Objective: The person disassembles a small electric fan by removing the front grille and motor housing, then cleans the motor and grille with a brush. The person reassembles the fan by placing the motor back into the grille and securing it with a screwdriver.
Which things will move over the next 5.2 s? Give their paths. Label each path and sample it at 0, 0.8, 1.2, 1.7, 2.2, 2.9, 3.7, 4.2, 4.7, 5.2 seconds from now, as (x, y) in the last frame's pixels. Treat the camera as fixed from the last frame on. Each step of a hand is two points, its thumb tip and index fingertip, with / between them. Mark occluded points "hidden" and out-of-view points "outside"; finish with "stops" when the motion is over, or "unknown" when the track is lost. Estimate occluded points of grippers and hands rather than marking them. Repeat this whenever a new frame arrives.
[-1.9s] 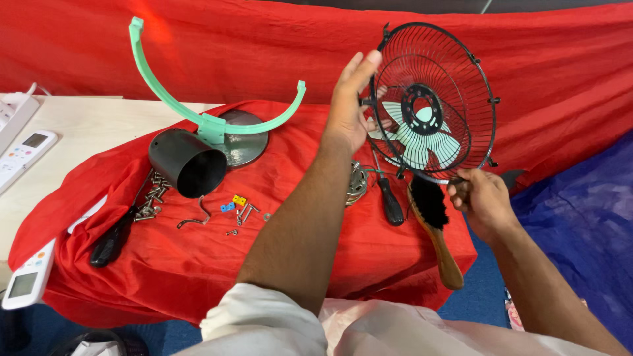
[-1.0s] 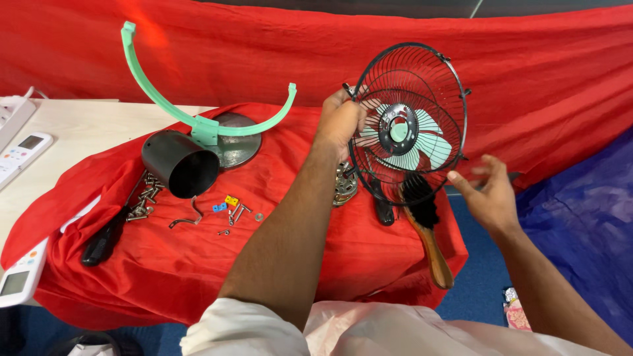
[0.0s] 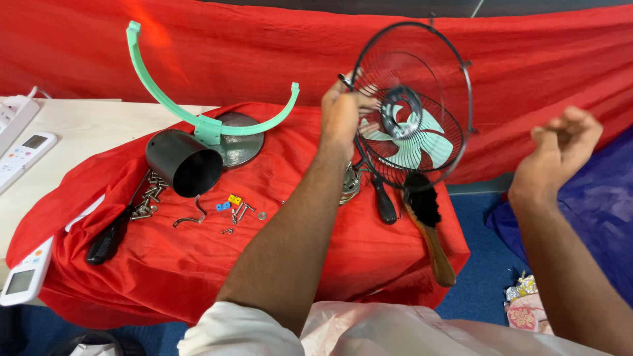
black wire fan grille with ring hub and clips: (410, 107) (355, 73) (362, 80) (395, 98) (409, 81) (425, 89) (403, 67) (397, 75) (403, 85) (383, 86)
wooden brush with black bristles: (429, 227) (435, 217) (454, 193) (434, 119) (410, 110) (410, 123) (407, 130) (449, 96) (453, 87) (398, 151)
left hand: (368, 99)/(365, 74) (317, 66)/(319, 65) (326, 70)/(328, 71) (366, 84)/(368, 82) (368, 74)/(370, 70) (393, 79)/(393, 76) (377, 46)/(362, 43) (369, 30)/(366, 41) (366, 33)/(371, 47) (354, 56)/(345, 58)
right hand: (532, 134)/(560, 111) (431, 227)/(451, 208) (452, 208)/(450, 201) (445, 135)/(450, 111) (420, 140)/(430, 106) (412, 132)/(406, 119) (418, 144)/(408, 114) (459, 125)/(460, 92) (466, 119)/(468, 84) (414, 184)/(408, 149)

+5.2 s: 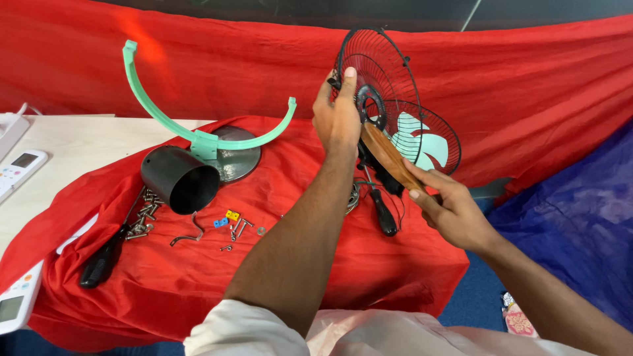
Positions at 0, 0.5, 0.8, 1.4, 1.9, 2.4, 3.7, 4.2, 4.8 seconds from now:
black wire fan grille with ring hub and clips: (378, 97) (419, 102) (391, 95) (457, 110) (455, 74) (407, 82) (413, 74) (429, 93) (386, 85)
wooden brush with black bristles: (395, 164) (421, 102) (410, 140) (555, 105) (558, 112) (483, 118) (460, 52) (470, 93) (422, 114)
left hand: (349, 69)/(339, 69) (395, 68)/(367, 75) (376, 75)/(345, 81) (419, 127)/(446, 91) (399, 100)/(341, 100) (366, 32)/(379, 41) (442, 55)/(429, 81) (434, 30)/(446, 51) (372, 33)/(384, 39)
right hand: (411, 194)/(404, 159) (427, 127)/(435, 93) (423, 159)/(424, 131) (514, 85)/(514, 102) (530, 97)/(532, 92) (468, 140)/(459, 145) (465, 90)/(477, 45) (470, 91)/(457, 79) (431, 143)/(437, 107)

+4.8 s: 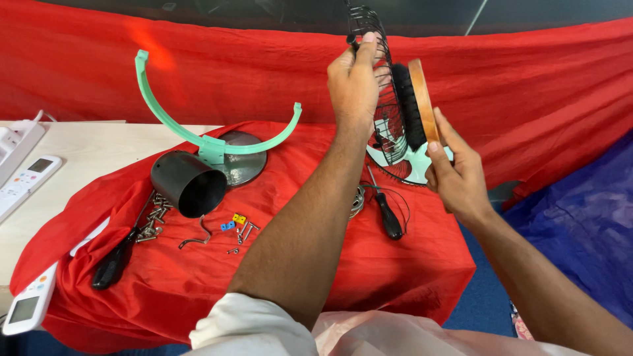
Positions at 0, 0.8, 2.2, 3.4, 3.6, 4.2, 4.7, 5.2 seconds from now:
black wire fan grille with ring hub and clips: (384, 89) (386, 83) (412, 138) (381, 45) (355, 100) (343, 173) (347, 191) (342, 190)
wooden brush with black bristles: (420, 117) (420, 148) (456, 79) (431, 247) (433, 238) (412, 261) stops
metal fan motor with shaft: (357, 201) (357, 201) (357, 201) (357, 201) (357, 201) (357, 201) (357, 201) (333, 199)
left hand: (369, 38)/(381, 44) (350, 14)/(367, 19) (382, 58)/(402, 81) (382, 78)/(380, 57) (360, 151)/(374, 135) (324, 239)/(337, 233) (329, 251)/(338, 249) (319, 276)/(344, 232)
right hand: (429, 144)/(435, 109) (425, 150)/(421, 136) (476, 85)/(463, 70) (448, 252)/(452, 231) (455, 239)/(457, 232) (458, 228)/(460, 222) (422, 186)/(421, 172) (362, 188)/(352, 171)

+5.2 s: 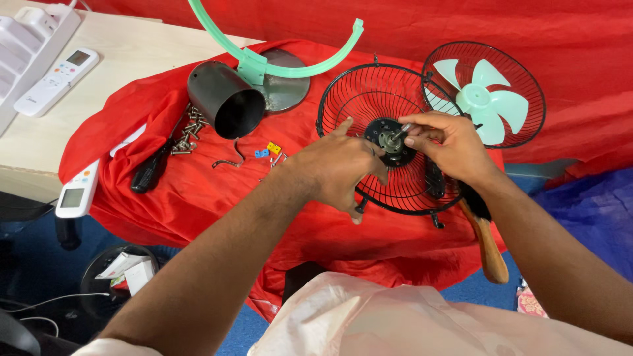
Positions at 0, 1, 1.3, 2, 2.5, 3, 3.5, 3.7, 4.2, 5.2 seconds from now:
black wire fan grille with ring hub and clips: (392, 139) (393, 135) (395, 135) (393, 141) (397, 140) (400, 148) (400, 146) (400, 147) (397, 154) (406, 151)
left hand: (349, 223)/(383, 184) (355, 189)/(381, 154) (360, 125)/(365, 86) (372, 187)/(359, 128) (392, 180)/(382, 140) (389, 192)/(371, 142) (389, 182)/(372, 145) (386, 185)/(372, 147) (373, 179)/(370, 134) (377, 182)/(375, 138)
right hand: (408, 142)/(401, 121) (418, 128)/(411, 120) (425, 126)/(420, 108) (416, 126)/(419, 106) (412, 134)/(417, 105) (462, 168)/(483, 143) (468, 160)/(476, 133) (468, 168)/(479, 140) (469, 153)/(473, 127) (472, 130)/(473, 115)

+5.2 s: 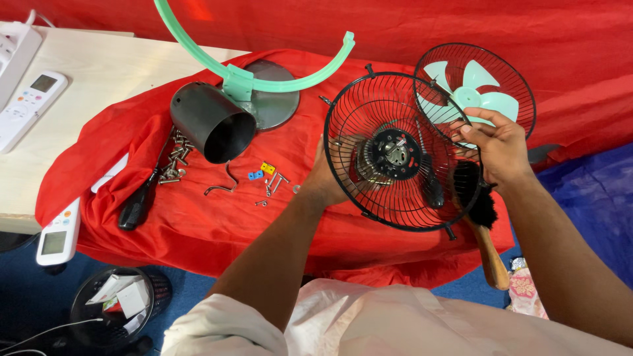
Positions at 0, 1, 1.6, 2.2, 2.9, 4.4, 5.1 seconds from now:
left hand: (374, 188)/(368, 143) (391, 194)/(348, 139) (390, 196)/(351, 146) (390, 193)/(359, 159) (379, 189)/(362, 157) (374, 195)/(354, 165) (377, 192)/(357, 160)
right hand: (465, 128)/(465, 112) (469, 144)/(473, 130) (470, 143)/(476, 131) (468, 144)/(475, 131) (469, 143)/(475, 129) (466, 136)/(472, 122) (464, 132)/(466, 117)

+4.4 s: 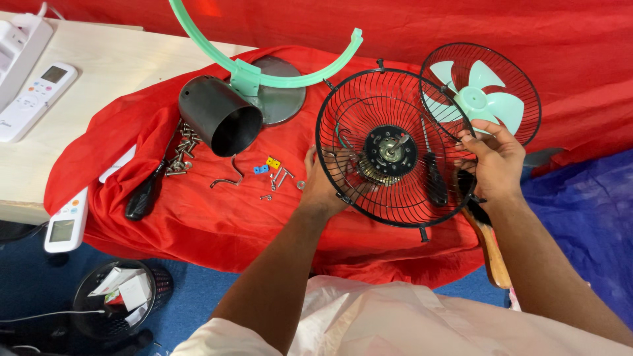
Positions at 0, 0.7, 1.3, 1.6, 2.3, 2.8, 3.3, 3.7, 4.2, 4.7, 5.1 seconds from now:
left hand: (375, 193)/(356, 163) (378, 190)/(358, 158) (383, 186)/(359, 151) (373, 184)/(359, 152) (375, 185)/(356, 153) (376, 186)/(358, 153) (376, 185)/(358, 152) (373, 185)/(357, 153) (375, 185)/(356, 151) (337, 181)/(328, 154) (272, 177)/(269, 163)
right hand: (467, 137)/(473, 123) (464, 132)/(467, 117) (461, 124)/(462, 108) (463, 131)/(465, 115) (465, 138)/(468, 122) (466, 137)/(470, 122) (465, 137)/(469, 123) (464, 144)/(470, 127) (465, 143)/(470, 127) (503, 118)/(505, 109) (464, 119)/(466, 106)

